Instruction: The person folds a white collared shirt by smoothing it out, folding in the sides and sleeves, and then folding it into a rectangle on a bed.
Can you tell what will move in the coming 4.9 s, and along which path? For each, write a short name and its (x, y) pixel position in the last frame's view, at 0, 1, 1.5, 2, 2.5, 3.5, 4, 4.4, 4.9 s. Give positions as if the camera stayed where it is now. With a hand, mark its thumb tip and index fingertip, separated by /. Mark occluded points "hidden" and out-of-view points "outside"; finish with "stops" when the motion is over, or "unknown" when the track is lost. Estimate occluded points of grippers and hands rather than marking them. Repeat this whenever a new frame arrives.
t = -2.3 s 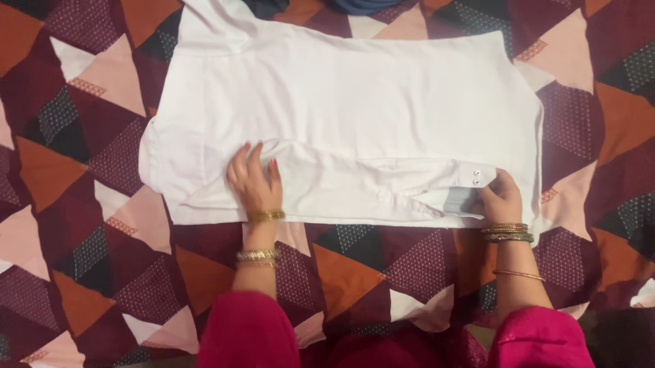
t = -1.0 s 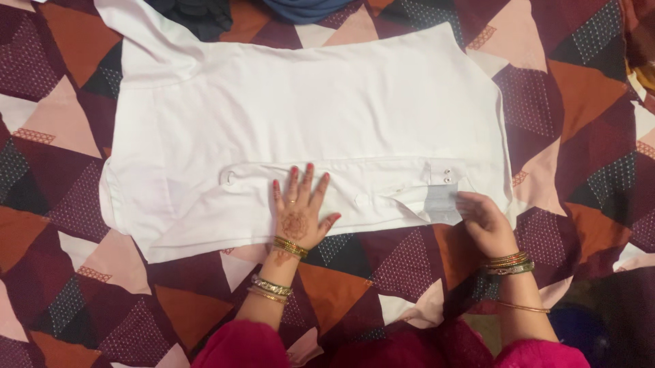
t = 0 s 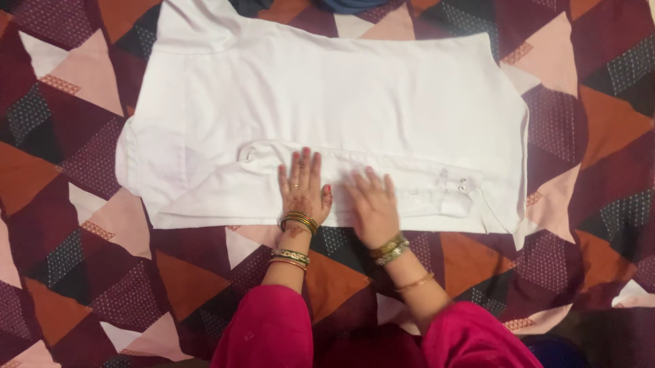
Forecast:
white collared shirt: (325, 131) (313, 139) (291, 127) (289, 125) (289, 124) (320, 127) (331, 139) (326, 140) (338, 140)
left hand: (326, 187)/(315, 153) (196, 191)/(184, 174) (184, 210)/(184, 191) (181, 218)/(175, 211) (175, 206)/(167, 199) (279, 197)/(271, 155) (281, 192)/(270, 152) (338, 191)/(338, 156) (341, 194)/(336, 162)
right hand: (363, 199)/(352, 180) (341, 192)/(346, 163) (285, 148)/(284, 134) (252, 136)/(261, 137) (253, 154)/(245, 141) (259, 188)/(268, 157) (410, 187)/(434, 158) (339, 199)/(349, 168) (419, 198)/(436, 169)

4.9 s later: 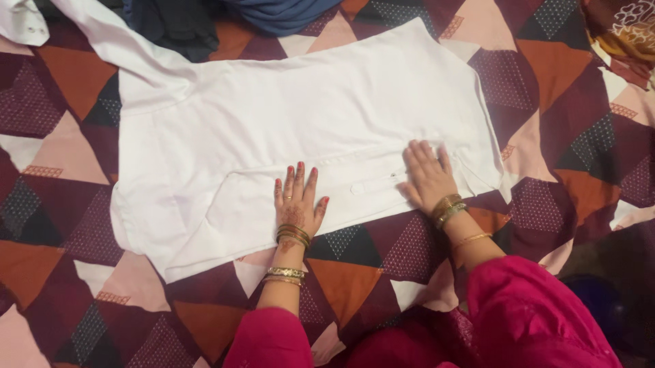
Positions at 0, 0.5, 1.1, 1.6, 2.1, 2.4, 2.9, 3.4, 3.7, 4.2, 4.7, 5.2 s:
white collared shirt: (309, 148) (310, 147) (315, 138) (335, 185) (340, 185) (327, 188) (320, 195) stops
left hand: (326, 197)/(314, 169) (212, 269)/(211, 266) (191, 246)/(184, 242) (229, 318)/(229, 318) (313, 252)/(293, 232) (381, 230)/(361, 196) (371, 243)/(352, 204) (371, 233)/(356, 202) (372, 232)/(355, 203) (373, 230)/(356, 201) (373, 232)/(356, 203) (367, 238)/(356, 203)
right hand: (400, 180)/(408, 149) (451, 199)/(441, 198) (438, 168)/(449, 155) (458, 203)/(470, 181) (499, 188)/(502, 177) (504, 190)/(516, 171) (361, 234)/(355, 207) (428, 190)/(438, 159) (485, 132)/(512, 118) (442, 160)/(440, 157) (430, 182)/(424, 179) (371, 230)/(370, 196)

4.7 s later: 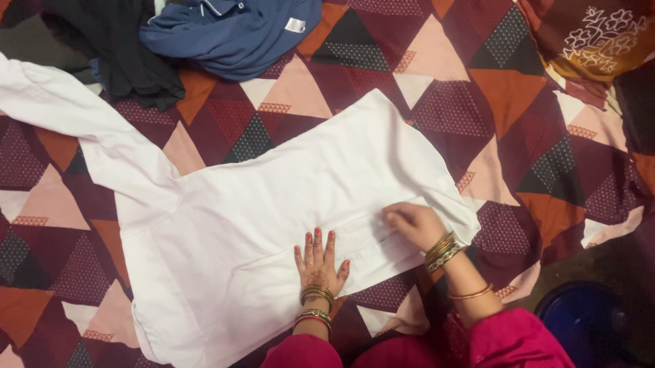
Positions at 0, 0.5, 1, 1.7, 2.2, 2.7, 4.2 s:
white collared shirt: (297, 225) (295, 226) (296, 229) (287, 227) (294, 220) (282, 224) (226, 201)
left hand: (347, 261)/(330, 232) (341, 267)/(330, 232) (344, 261)/(329, 230) (340, 260)/(324, 228) (330, 268)/(317, 236) (233, 308)/(201, 292) (118, 199)/(118, 173)
right hand: (398, 212)/(393, 208) (342, 261)/(339, 228) (489, 199)/(499, 195) (368, 249)/(362, 232) (331, 259)/(333, 225) (283, 262)/(288, 230) (192, 236)/(183, 209)

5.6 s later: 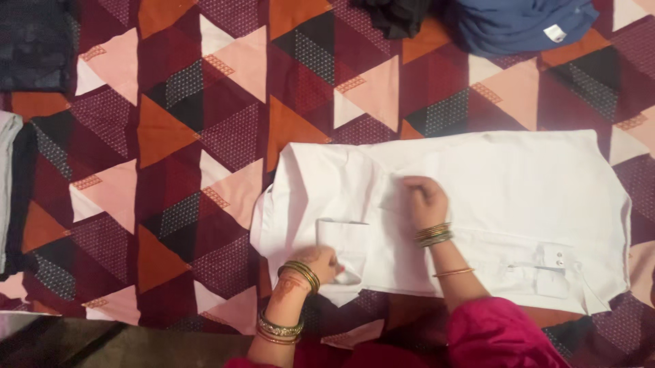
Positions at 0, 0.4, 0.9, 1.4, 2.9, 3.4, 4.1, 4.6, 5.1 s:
white collared shirt: (442, 217) (429, 217) (428, 232) (436, 234) (446, 239) (452, 240) (435, 238) (429, 232) (445, 232)
left hand: (349, 270)/(336, 266) (307, 170)/(271, 165) (280, 179)/(273, 177) (288, 165)/(272, 166) (393, 214)/(393, 206) (457, 221)/(452, 184) (454, 218)/(444, 181) (440, 215)/(446, 178) (355, 169)/(313, 152)
right hand: (419, 192)/(408, 184) (504, 147)/(516, 133) (509, 173)/(502, 176) (494, 200)/(494, 201) (574, 218)/(581, 212) (470, 209)/(488, 181) (545, 200)/(587, 183) (445, 214)/(454, 187) (453, 214)/(461, 190)

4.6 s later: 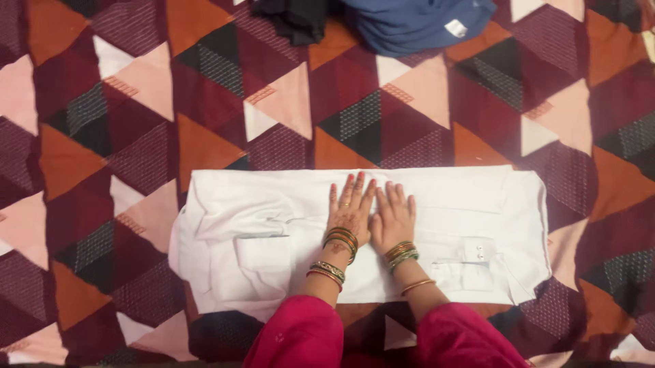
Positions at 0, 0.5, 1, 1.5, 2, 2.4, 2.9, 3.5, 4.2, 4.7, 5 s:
white collared shirt: (360, 235) (374, 233) (369, 235) (361, 234) (357, 229) (344, 226) (362, 230) (354, 223) (349, 254) (356, 285) (363, 292)
left hand: (371, 216)/(370, 179) (282, 181)/(236, 169) (334, 207)/(312, 173) (262, 203)/(251, 177) (248, 268)/(246, 260) (254, 324)/(255, 321) (267, 323)/(254, 311) (288, 348)/(294, 336) outside/(303, 359) (314, 362)/(318, 346) (283, 344)/(282, 349)
right hand: (373, 215)/(378, 187) (383, 214)/(387, 189) (379, 216)/(383, 191) (379, 215)/(382, 189) (375, 207)/(378, 182) (323, 272)/(319, 261) (298, 350)/(288, 340) (325, 333)/(315, 336) outside outside outside

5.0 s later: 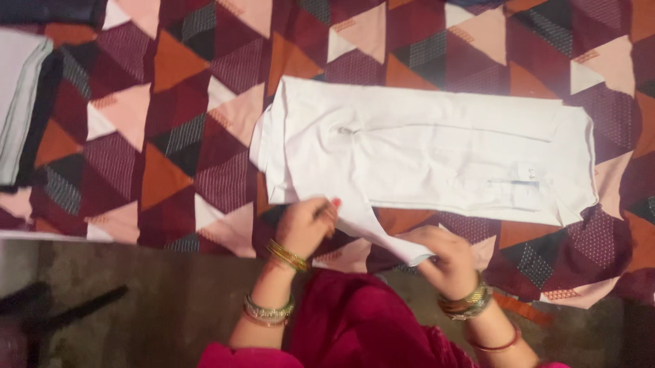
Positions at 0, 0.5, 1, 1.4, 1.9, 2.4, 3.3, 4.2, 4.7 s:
white collared shirt: (422, 151) (435, 160) (441, 174) (457, 160) (452, 168) (449, 167) (438, 160) (440, 170) (448, 176)
left hand: (338, 207)/(332, 222) (329, 119)/(315, 120) (325, 99)/(314, 98) (326, 99)/(318, 96) (322, 107)/(316, 100) (319, 107)/(314, 101) (289, 96)/(286, 92) (384, 146)/(365, 112) (383, 147)/(366, 113)
right hand: (412, 253)/(402, 237) (610, 146)/(614, 141) (553, 145)/(568, 157) (570, 141)/(604, 133) (409, 177)/(414, 170) (374, 155)/(366, 158) (395, 181)/(392, 185) (451, 150)/(484, 125) (422, 144)/(448, 122)

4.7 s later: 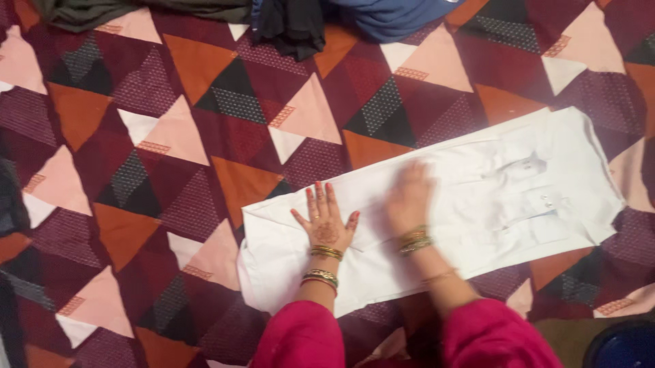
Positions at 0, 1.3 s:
white collared shirt: (430, 220) (416, 229)
left hand: (357, 211)/(326, 184) (475, 196)/(448, 163)
right hand: (392, 193)/(408, 164) (485, 167)/(504, 129)

